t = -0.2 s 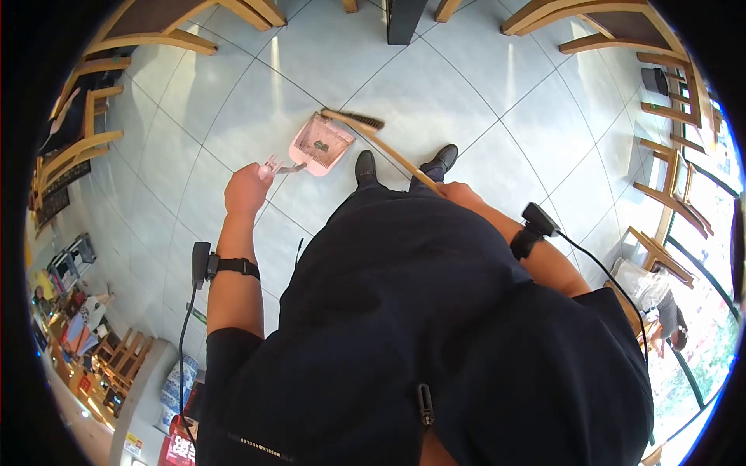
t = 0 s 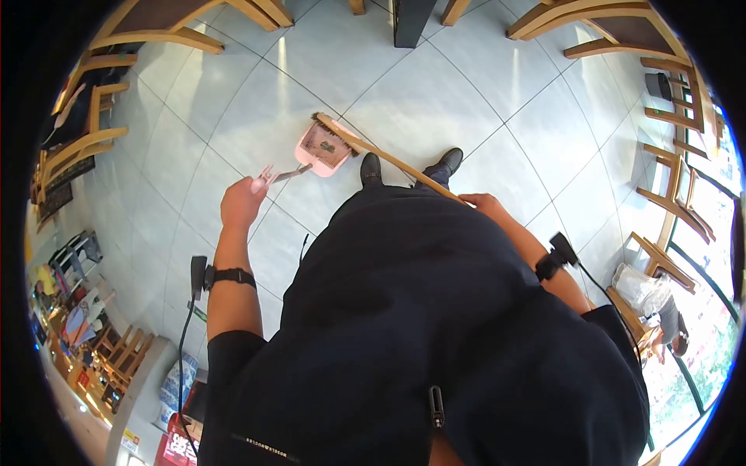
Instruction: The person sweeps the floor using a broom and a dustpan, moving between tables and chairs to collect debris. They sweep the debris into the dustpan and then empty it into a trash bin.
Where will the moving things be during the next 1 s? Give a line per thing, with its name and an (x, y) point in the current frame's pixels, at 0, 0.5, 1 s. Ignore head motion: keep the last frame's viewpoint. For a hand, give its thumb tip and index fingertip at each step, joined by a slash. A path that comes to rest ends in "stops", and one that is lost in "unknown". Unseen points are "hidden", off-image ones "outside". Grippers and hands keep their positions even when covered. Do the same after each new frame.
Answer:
wooden-handled broom: (371, 148) (498, 129) (441, 117)
left hand: (264, 189)/(252, 194) (243, 230)/(232, 237) (264, 185)/(252, 189)
right hand: (460, 209)/(458, 199) (534, 207)/(535, 202) (470, 186)/(475, 185)

